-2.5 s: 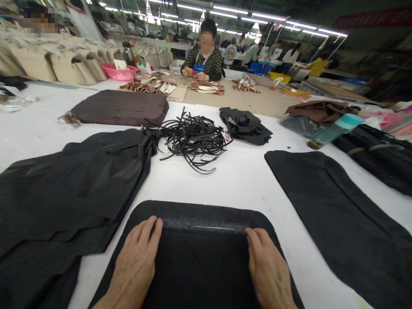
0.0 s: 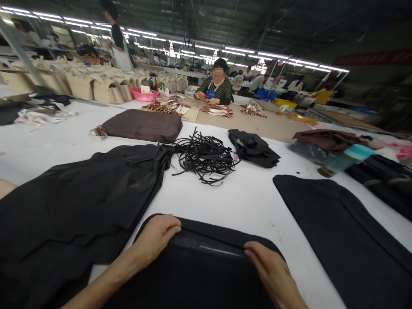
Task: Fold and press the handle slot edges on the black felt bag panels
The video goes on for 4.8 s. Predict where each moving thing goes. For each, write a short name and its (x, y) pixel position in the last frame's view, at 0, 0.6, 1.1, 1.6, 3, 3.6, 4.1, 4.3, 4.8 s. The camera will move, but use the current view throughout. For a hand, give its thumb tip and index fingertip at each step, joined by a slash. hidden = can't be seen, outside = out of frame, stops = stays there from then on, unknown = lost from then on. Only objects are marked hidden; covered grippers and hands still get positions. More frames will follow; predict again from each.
black felt bag panel with handle slot: (201, 275) (202, 288) (199, 284) (200, 284) (212, 282) stops
left hand: (179, 227)/(181, 236) (171, 231)/(173, 237) (169, 229)/(167, 235) (165, 232)/(167, 237) (164, 249)/(185, 237) stops
right hand: (249, 250)/(244, 252) (258, 252)/(260, 266) (257, 251)/(260, 267) (256, 251)/(260, 265) (262, 253)/(264, 264) (255, 254)/(250, 255) (261, 251)/(257, 254) stops

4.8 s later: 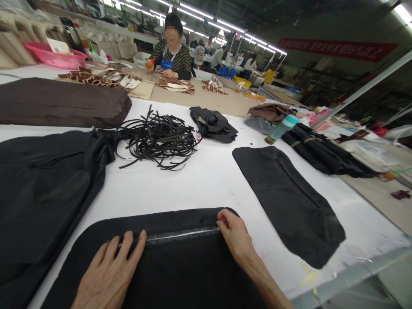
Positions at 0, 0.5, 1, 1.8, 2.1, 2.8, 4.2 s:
black felt bag panel with handle slot: (175, 265) (173, 268) (170, 273) (176, 266) (173, 271) (163, 276) (161, 282)
left hand: (115, 262)/(144, 235) (105, 259)/(140, 232) (146, 257)/(171, 235) (146, 250)/(172, 229) (103, 263)/(132, 238) (164, 300)/(178, 271) (203, 248)/(207, 246)
right hand: (221, 222)/(219, 224) (221, 222)/(225, 225) (203, 239)/(190, 229) (225, 238)/(215, 224) (228, 236)/(214, 224) (188, 215)/(188, 217) (213, 228)/(204, 215)

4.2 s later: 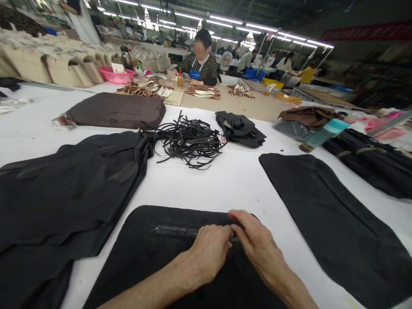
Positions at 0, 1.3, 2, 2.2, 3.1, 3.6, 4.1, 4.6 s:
left hand: (228, 243)/(232, 243) (183, 235)/(186, 239) (186, 250)/(196, 234) (180, 251)/(196, 234) (179, 254)/(195, 235) (160, 253)/(173, 233) (153, 250)/(166, 235) (134, 245)/(151, 231)
right hand: (238, 226)/(230, 213) (204, 238)/(200, 240) (210, 247)/(203, 237) (230, 247)/(221, 239) (253, 252)/(239, 237) (242, 248)/(238, 237) (186, 248)/(174, 236) (180, 245)/(159, 231)

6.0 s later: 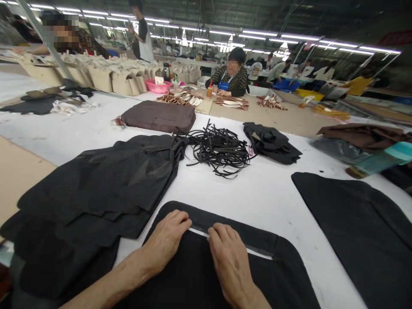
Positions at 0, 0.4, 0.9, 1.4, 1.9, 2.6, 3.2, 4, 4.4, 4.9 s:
left hand: (182, 227)/(192, 228) (187, 227)/(192, 229) (189, 219)/(191, 226) (190, 219)/(191, 225) (189, 216)/(191, 224) (192, 237)/(201, 226) (200, 238)/(217, 229) (210, 245)/(224, 235) stops
right hand: (216, 238)/(209, 232) (208, 233)/(202, 233) (210, 232)/(208, 232) (236, 234)/(233, 241) (236, 232)/(232, 237) (236, 228)/(234, 235) (236, 230)/(234, 235) (240, 239)/(237, 235) (261, 245)/(260, 248) (263, 247)/(261, 246)

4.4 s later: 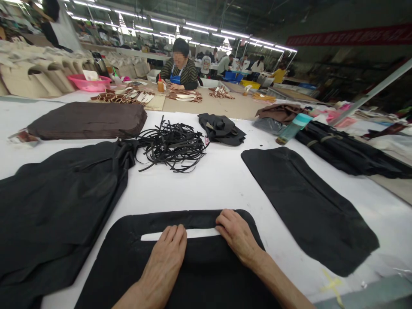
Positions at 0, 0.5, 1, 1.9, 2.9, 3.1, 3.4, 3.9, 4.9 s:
left hand: (175, 245)/(186, 230) (174, 247)/(186, 229) (175, 247)/(187, 230) (187, 242)/(198, 227) (201, 240)/(211, 225) (201, 242)/(210, 228) (196, 242)/(208, 228) (205, 240)/(221, 227) (174, 245)/(192, 230)
right hand: (218, 225)/(218, 229) (220, 226)/(218, 227) (222, 225)/(221, 231) (222, 217)/(221, 222) (230, 224)/(227, 223) (230, 225)/(229, 227) (231, 227)/(228, 228) (229, 228)/(227, 226) (229, 224)/(227, 227)

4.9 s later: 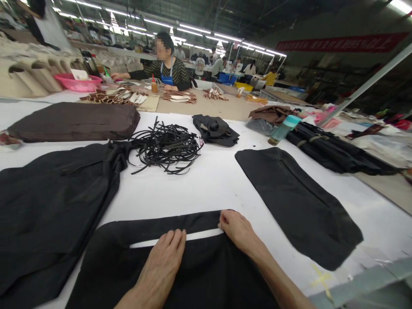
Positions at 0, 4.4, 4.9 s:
black felt bag panel with handle slot: (177, 267) outside (7, 258)
right hand: (223, 225)/(222, 228) (76, 215)/(84, 193) (112, 205)/(85, 220)

